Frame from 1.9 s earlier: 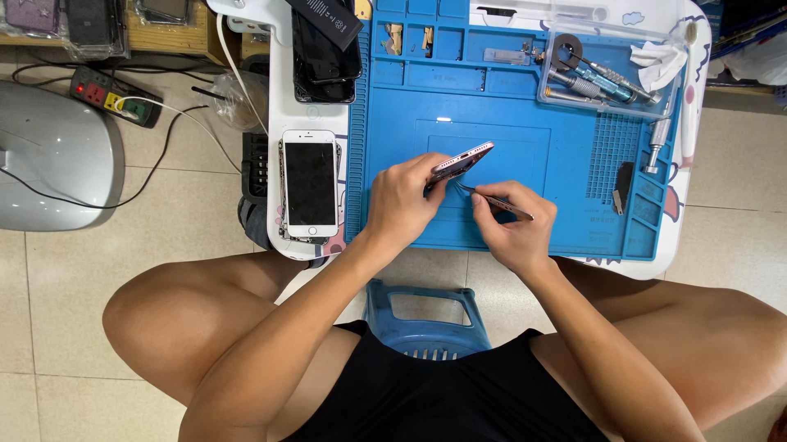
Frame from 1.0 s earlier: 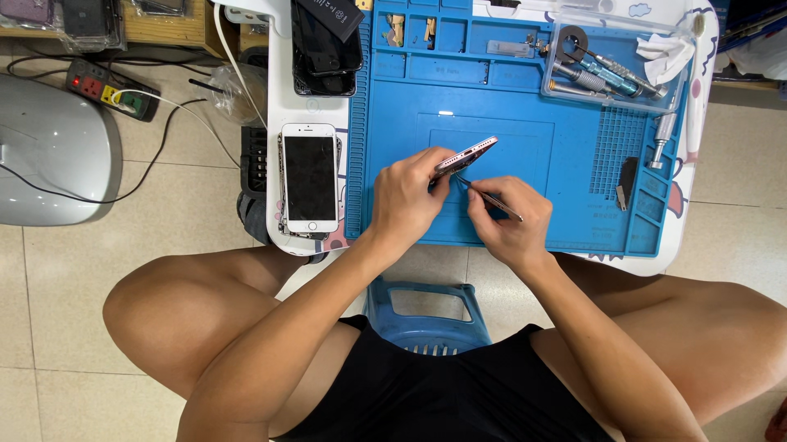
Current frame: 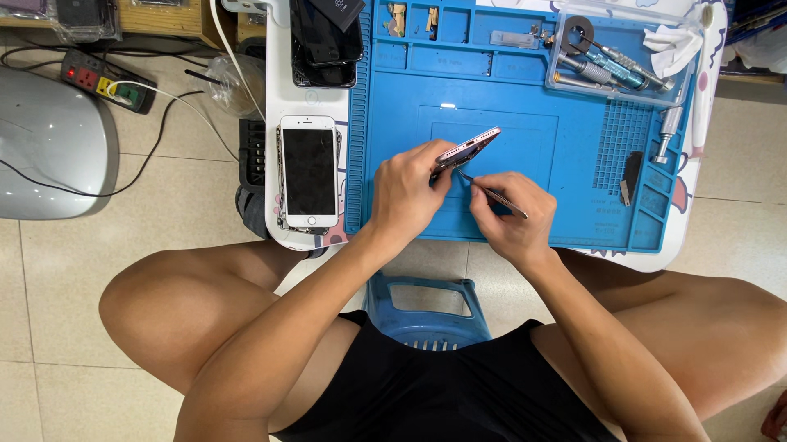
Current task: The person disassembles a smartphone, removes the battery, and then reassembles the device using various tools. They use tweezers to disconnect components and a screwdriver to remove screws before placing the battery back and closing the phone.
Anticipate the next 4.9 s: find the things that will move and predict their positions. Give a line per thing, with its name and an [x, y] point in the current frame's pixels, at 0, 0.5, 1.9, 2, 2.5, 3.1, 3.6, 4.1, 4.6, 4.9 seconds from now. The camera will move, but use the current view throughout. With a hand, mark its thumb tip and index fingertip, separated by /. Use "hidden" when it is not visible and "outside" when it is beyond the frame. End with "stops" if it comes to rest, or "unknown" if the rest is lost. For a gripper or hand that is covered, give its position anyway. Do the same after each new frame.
rose-gold opened phone housing: [466, 152] [465, 154] [466, 154] [465, 155] [473, 156] [482, 155] stops
curved metal tweezers: [496, 196] [494, 196] [512, 202] [539, 193] [580, 162] [571, 145] stops
silver precision screwdriver: [670, 125] [670, 125] [670, 125] [670, 125] [670, 125] [678, 123] [685, 123] [584, 161] [519, 161] [516, 158]
left hand: [442, 167]/[456, 158] [443, 168]/[456, 159] [442, 168]/[458, 161] [442, 168]/[458, 161] [454, 170]/[470, 162] [466, 169]/[471, 168] [467, 170]/[465, 168] [466, 170]/[460, 171] stops
right hand: [473, 180]/[471, 181] [473, 179]/[473, 181] [485, 184]/[486, 186] [513, 173]/[517, 176] [560, 176]/[568, 148] [672, 141]/[670, 154] [690, 145]/[685, 154] [599, 143]/[604, 147] [516, 157]/[527, 148] [520, 151]/[523, 150]

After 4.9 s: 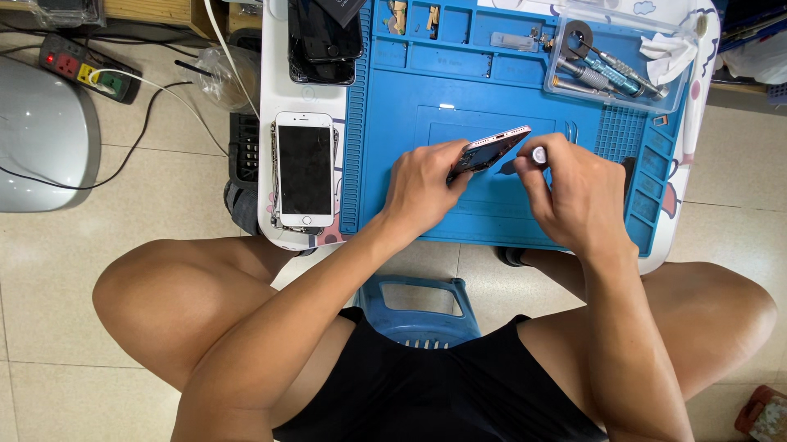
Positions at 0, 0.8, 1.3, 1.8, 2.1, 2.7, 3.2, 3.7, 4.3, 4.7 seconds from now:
rose-gold opened phone housing: [488, 152] [489, 151] [489, 151] [488, 151] [488, 149] [485, 146] [482, 141] [476, 129] [480, 130] [480, 135]
silver precision screwdriver: [521, 162] [508, 165] [507, 166] [506, 168] [508, 167] hidden hidden hidden [496, 141] [497, 147]
left hand: [465, 168]/[458, 175] [465, 168]/[463, 170] [465, 167]/[457, 174] [464, 167]/[457, 174] [463, 167]/[460, 172] [464, 169]/[468, 162] [463, 169]/[461, 167] [461, 168]/[456, 162] stops
right hand: [523, 154]/[526, 153] [500, 161]/[509, 162] [499, 160]/[506, 163] [500, 157]/[506, 156] [498, 153]/[496, 153] [494, 150]/[493, 151] [486, 150]/[483, 145] [490, 133]/[481, 126] [495, 144]/[506, 134] [500, 146]/[504, 143]

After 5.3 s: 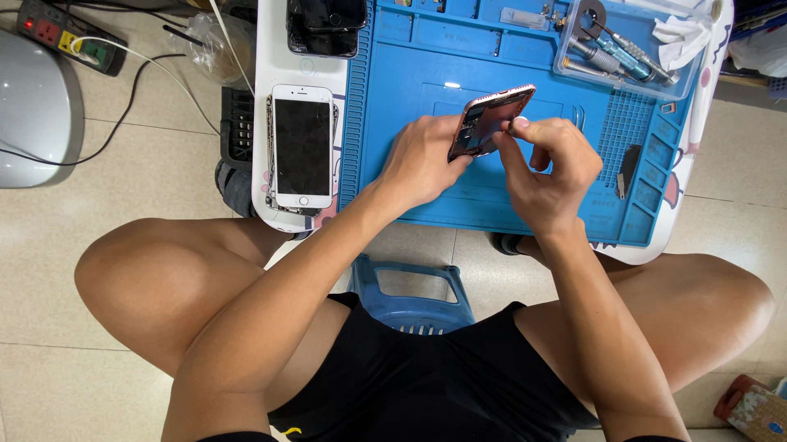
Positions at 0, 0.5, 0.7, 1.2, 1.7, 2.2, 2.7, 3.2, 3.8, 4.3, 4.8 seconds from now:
rose-gold opened phone housing: [489, 123] [494, 123] [495, 124] [495, 125] [490, 122] [474, 97] [470, 115] [523, 142] [472, 159] [480, 159] [493, 151]
silver precision screwdriver: [509, 126] [512, 125] [511, 130] [517, 128] [621, 133] [667, 171] [564, 172] [596, 153] [541, 157] [632, 138] [684, 136]
left hand: [465, 153]/[466, 148] [466, 149]/[470, 147] [466, 149]/[464, 150] [466, 151]/[464, 152] [469, 155]/[467, 145] [495, 141]/[492, 123] [501, 150]/[487, 133] [448, 95]/[425, 68] [456, 146]/[454, 135] [455, 139]/[452, 138] [450, 78]/[447, 72]
right hand: [502, 128]/[516, 127] [503, 124]/[513, 126] [500, 130]/[513, 130] [502, 124]/[520, 131] [657, 101]/[678, 99] outside/[725, 160] [519, 149]/[515, 140] [565, 129]/[560, 128] [519, 142]/[513, 142] [622, 119]/[609, 93] [741, 107]/[691, 116]

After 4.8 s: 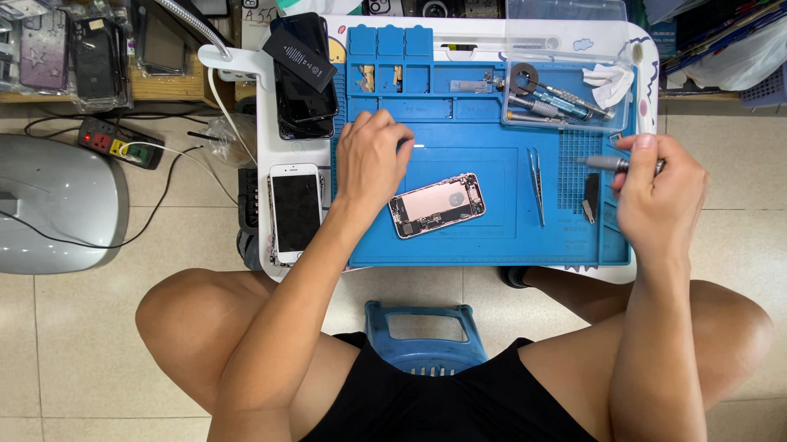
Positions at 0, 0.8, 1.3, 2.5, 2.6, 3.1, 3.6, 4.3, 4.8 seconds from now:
silver precision screwdriver: [614, 163] [574, 87] stops
tiny dark phone component: hidden hidden [466, 166] [486, 211] [487, 211] [484, 220] [496, 214] stops
left hand: [412, 141]/[409, 137] [409, 144]/[412, 141] [464, 164]/[476, 168] [483, 214]/[494, 213] [482, 216]/[494, 215] [479, 208]/[489, 215] [484, 217]/[495, 208] [489, 234]/[496, 216] [490, 231]/[494, 213]
right hand: [648, 136]/[617, 147] [586, 90]/[581, 78] [527, 161]/[519, 151] [482, 214]/[483, 203] [480, 217]/[483, 206] [490, 214]/[487, 221] [497, 205]/[506, 212] [504, 212]/[509, 229] [505, 209]/[505, 223]

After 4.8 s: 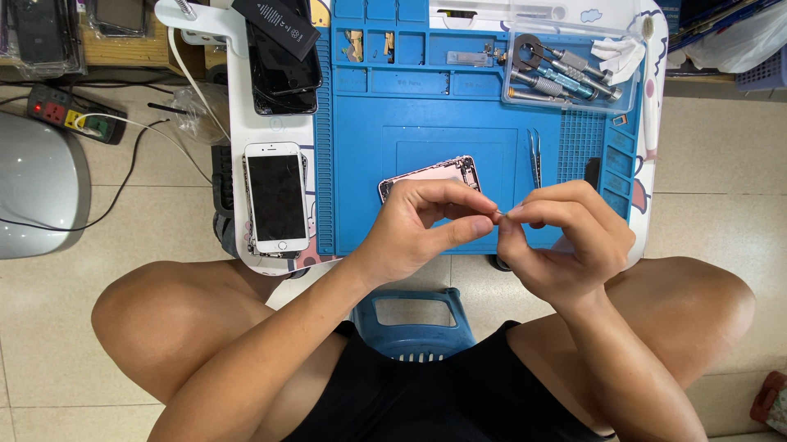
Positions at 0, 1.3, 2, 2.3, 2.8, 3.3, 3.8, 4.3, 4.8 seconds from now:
tiny dark phone component: [500, 216] [486, 210] [500, 193] [489, 177] [468, 172] [466, 172] stops
left hand: [493, 228]/[497, 208] [480, 201]/[491, 200] [470, 194]/[475, 185] [446, 214]/[451, 175] stops
right hand: [509, 203]/[509, 219] [496, 198]/[491, 213] [497, 188]/[502, 196] [493, 172]/[495, 175] [476, 172]/[474, 178] [478, 176]/[476, 180] stops

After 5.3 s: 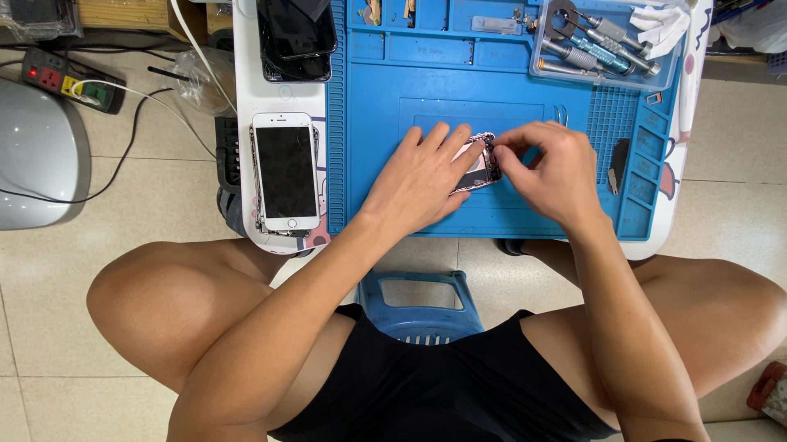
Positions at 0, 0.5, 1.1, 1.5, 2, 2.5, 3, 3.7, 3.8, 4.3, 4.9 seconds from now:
left hand: [464, 194]/[481, 145] [466, 193]/[480, 145] [464, 193]/[479, 144] [465, 194]/[476, 151] [465, 193]/[476, 159] [466, 194]/[477, 154] [465, 192]/[481, 149] [465, 193]/[476, 149] [464, 193]/[476, 151] [465, 194]/[477, 161] [464, 192]/[478, 158]
right hand: [501, 143]/[497, 147] [492, 146]/[500, 139] [490, 148]/[498, 138] [489, 148]/[496, 134] stops

